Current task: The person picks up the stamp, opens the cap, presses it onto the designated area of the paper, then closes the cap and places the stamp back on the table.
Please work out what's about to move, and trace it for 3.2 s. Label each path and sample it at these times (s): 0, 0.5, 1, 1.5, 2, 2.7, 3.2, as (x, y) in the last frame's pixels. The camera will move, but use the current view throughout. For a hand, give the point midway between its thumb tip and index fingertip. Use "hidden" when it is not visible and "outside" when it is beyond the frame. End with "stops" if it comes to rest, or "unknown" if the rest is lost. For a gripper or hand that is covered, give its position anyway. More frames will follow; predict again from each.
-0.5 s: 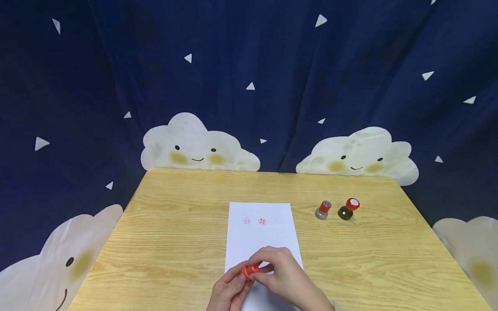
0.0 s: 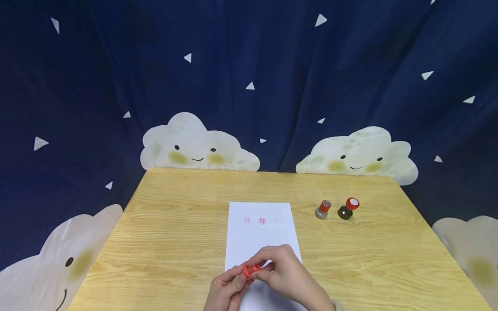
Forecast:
small red stamp: (252, 270) (251, 271) (254, 269) (256, 266) (275, 242) (303, 213) (300, 211)
red stamp cap: (246, 273) (245, 273) (247, 272) (250, 270) (271, 245) (301, 215) (299, 214)
right hand: (249, 271) (249, 272) (250, 271) (252, 269) (272, 245) (302, 214) (300, 215)

